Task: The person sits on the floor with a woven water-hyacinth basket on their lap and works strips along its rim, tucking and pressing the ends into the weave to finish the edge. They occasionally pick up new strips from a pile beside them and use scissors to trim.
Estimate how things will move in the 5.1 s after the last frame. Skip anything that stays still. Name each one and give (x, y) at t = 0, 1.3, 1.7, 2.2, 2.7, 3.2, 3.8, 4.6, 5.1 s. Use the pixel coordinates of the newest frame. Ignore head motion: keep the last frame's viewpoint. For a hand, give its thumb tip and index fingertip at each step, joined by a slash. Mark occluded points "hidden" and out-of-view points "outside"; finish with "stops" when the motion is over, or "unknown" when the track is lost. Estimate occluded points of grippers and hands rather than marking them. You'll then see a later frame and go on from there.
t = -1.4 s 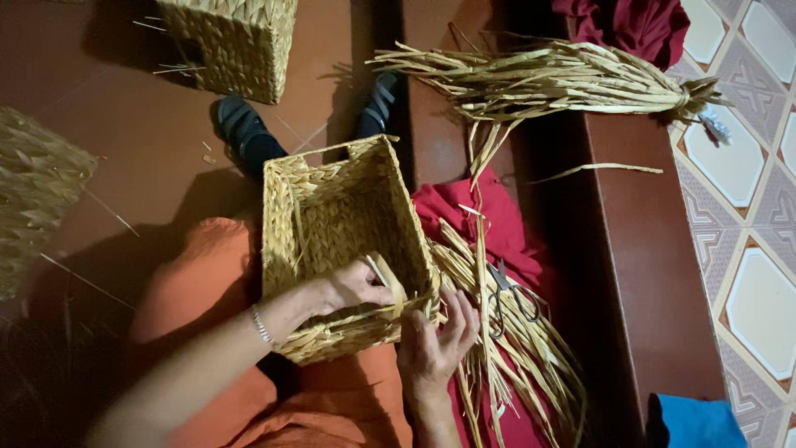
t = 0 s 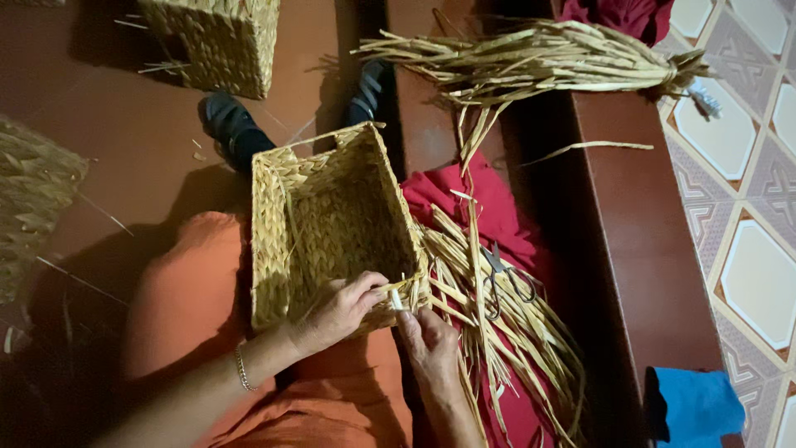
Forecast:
flat pale water-hyacinth strip: (399, 305) (376, 183) (371, 203) (352, 218) (370, 251) (381, 259) (385, 265) (429, 352) (408, 315)
left hand: (382, 295)/(383, 287) (382, 235)/(379, 220) (366, 212)/(379, 192) (337, 173)/(346, 176) (386, 280)/(385, 266) (389, 284)/(390, 277) (396, 288)/(396, 282) (386, 290)/(395, 286) (380, 294)/(384, 289)
right hand: (406, 314)/(408, 335) (410, 293)/(427, 286) (402, 295)/(426, 293) (402, 294)/(426, 294) (400, 295)/(416, 296) (399, 297)/(418, 302) (397, 298)/(412, 292) (454, 404)/(466, 411) (410, 319)/(416, 330)

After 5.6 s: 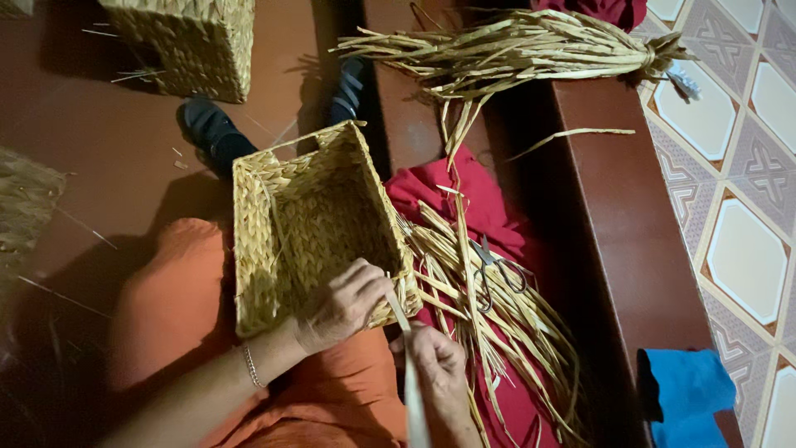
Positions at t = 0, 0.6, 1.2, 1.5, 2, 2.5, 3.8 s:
flat pale water-hyacinth strip: (409, 355) (378, 265) (368, 206) (370, 205) (361, 240) (370, 245) (369, 255)
left hand: (380, 290)/(388, 283) (381, 272)/(381, 278) (370, 225)/(360, 180) (356, 225)/(377, 204) (350, 216)/(363, 237) (384, 272)/(387, 258) (390, 280)/(393, 274)
right hand: (422, 348)/(417, 363) (420, 286)/(417, 290) (404, 292)/(409, 285) (397, 287)/(412, 288) (399, 291)/(414, 293) (398, 292)/(413, 294) (396, 291)/(407, 286)

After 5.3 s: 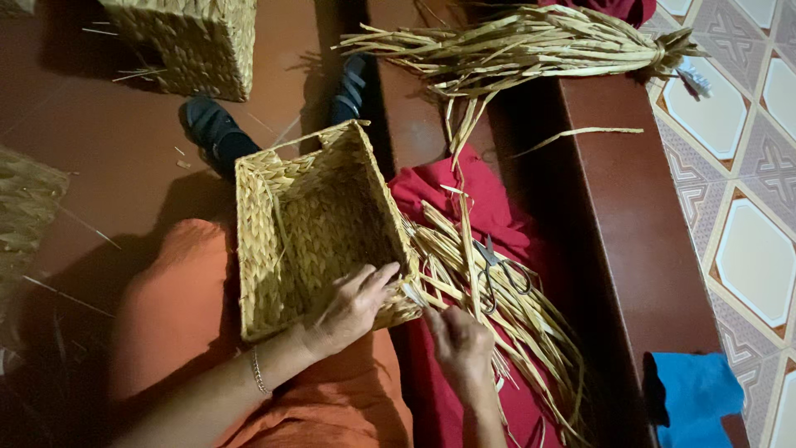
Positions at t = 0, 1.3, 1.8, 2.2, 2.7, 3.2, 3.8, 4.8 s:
flat pale water-hyacinth strip: (420, 304) (361, 210) (372, 219) (369, 243) (368, 253) (380, 253) (374, 259) (446, 327)
left hand: (389, 290)/(393, 265) (388, 256)/(390, 251) (369, 249)/(380, 217) (356, 222)/(364, 222) (379, 268)/(377, 255) (391, 284)/(394, 270) (390, 282)/(394, 273) (402, 301)/(405, 283)
right hand: (432, 308)/(437, 331) (413, 295)/(421, 288) (415, 300)/(420, 290) (398, 291)/(418, 291) (401, 292)/(416, 292) (404, 293)/(422, 290) (400, 295)/(412, 287) (477, 354)/(492, 346)

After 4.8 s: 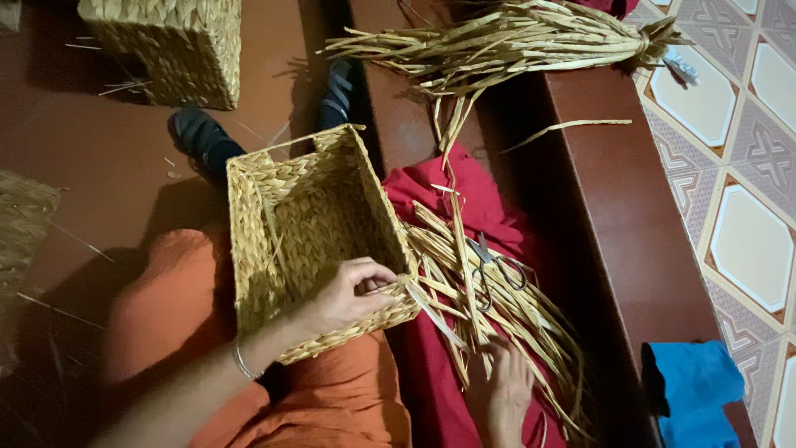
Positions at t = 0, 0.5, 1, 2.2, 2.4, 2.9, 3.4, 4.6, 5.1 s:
flat pale water-hyacinth strip: (442, 325) (415, 310) (417, 312) (369, 226) (372, 222) (361, 245) (368, 253) (386, 286) (414, 339)
left hand: (395, 299)/(398, 282) (374, 297)/(389, 280) (380, 289)/(384, 284) (372, 229)/(364, 236) (361, 239)/(376, 230) (350, 227)/(357, 231) (379, 281)/(379, 267) (379, 271)/(380, 270) (376, 300)/(376, 289)
right hand: (474, 350)/(488, 341) (426, 318)/(434, 346) (437, 322)/(435, 347) (403, 292)/(407, 285) (392, 299)/(401, 289) (385, 296)/(402, 289) (387, 297)/(403, 288) (412, 314)/(420, 308) (439, 354)/(451, 342)

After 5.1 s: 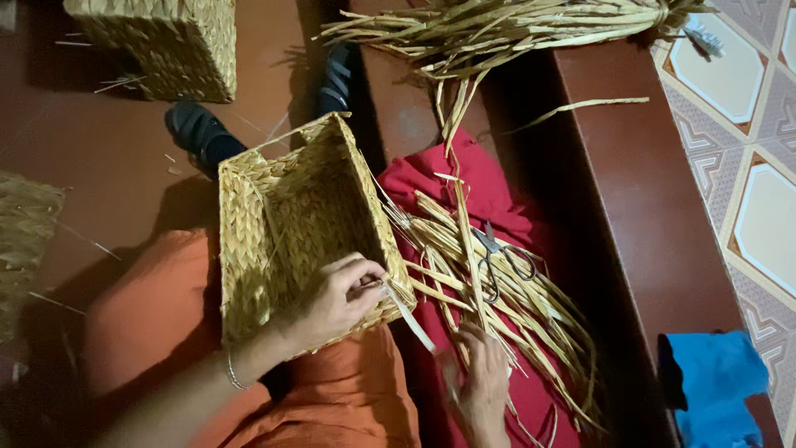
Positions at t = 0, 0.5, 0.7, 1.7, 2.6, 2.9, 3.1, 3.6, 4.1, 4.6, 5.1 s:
flat pale water-hyacinth strip: (419, 332) (400, 311) (404, 313) (401, 317) (402, 322) (401, 322) (400, 324) (396, 318) (405, 326) stops
black metal scissors: (499, 256) (499, 256) (499, 256) (493, 256) (499, 249) (522, 256) (502, 295) (400, 349) (368, 344) (367, 344) (386, 339)
left hand: (379, 293)/(379, 282) (357, 292)/(373, 280) (373, 287)/(379, 279) (335, 266)/(346, 254) (345, 274)/(341, 273) (344, 277)/(341, 275) (342, 281)/(339, 279) (344, 288)/(342, 284) (349, 289)/(345, 289) (348, 289)/(344, 289) (345, 295)/(344, 298)
right hand: (446, 347)/(458, 335) (409, 324)/(425, 342) (417, 327)/(418, 343) (478, 256)/(501, 235) (492, 259)/(510, 240) (511, 262)/(521, 245) (512, 290)/(505, 279) (434, 333)/(404, 337) (386, 337)/(353, 333) (379, 333)/(348, 335) (361, 358)/(392, 317)

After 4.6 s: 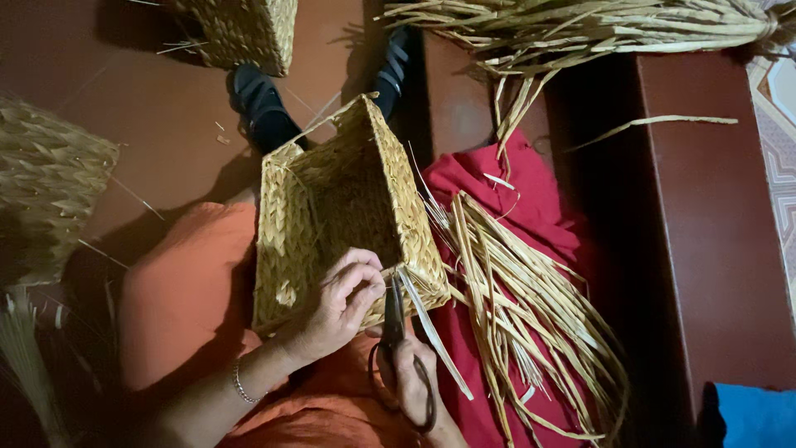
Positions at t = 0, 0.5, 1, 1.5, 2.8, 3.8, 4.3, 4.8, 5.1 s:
rectangular woven basket with handle slots: (347, 227) (348, 227) (345, 243) (346, 246) (346, 244) (347, 244) (352, 245) stops
flat pale water-hyacinth strip: (434, 335) (436, 330) (483, 285) (484, 290) (526, 270) (554, 233) (553, 263) (530, 333) (530, 333)
black metal scissors: (397, 352) (415, 347) (441, 292) (443, 287) (445, 280) (449, 288) (486, 324) (472, 331) (466, 338)
left hand: (380, 285)/(376, 284) (374, 288)/(371, 290) (403, 261)/(409, 245) (427, 259)/(422, 220) (463, 236)/(476, 241) (495, 229)/(498, 235) (519, 233)/(547, 203) (376, 298)/(368, 292) (369, 307)/(372, 291)
right hand: (405, 335)/(371, 330) (381, 356)/(418, 318) (414, 291)/(466, 258) (418, 289)/(470, 262) (409, 277)/(465, 245) (429, 273)/(463, 241) (461, 331)/(479, 311) (449, 332)/(469, 311) (451, 334)/(470, 309)

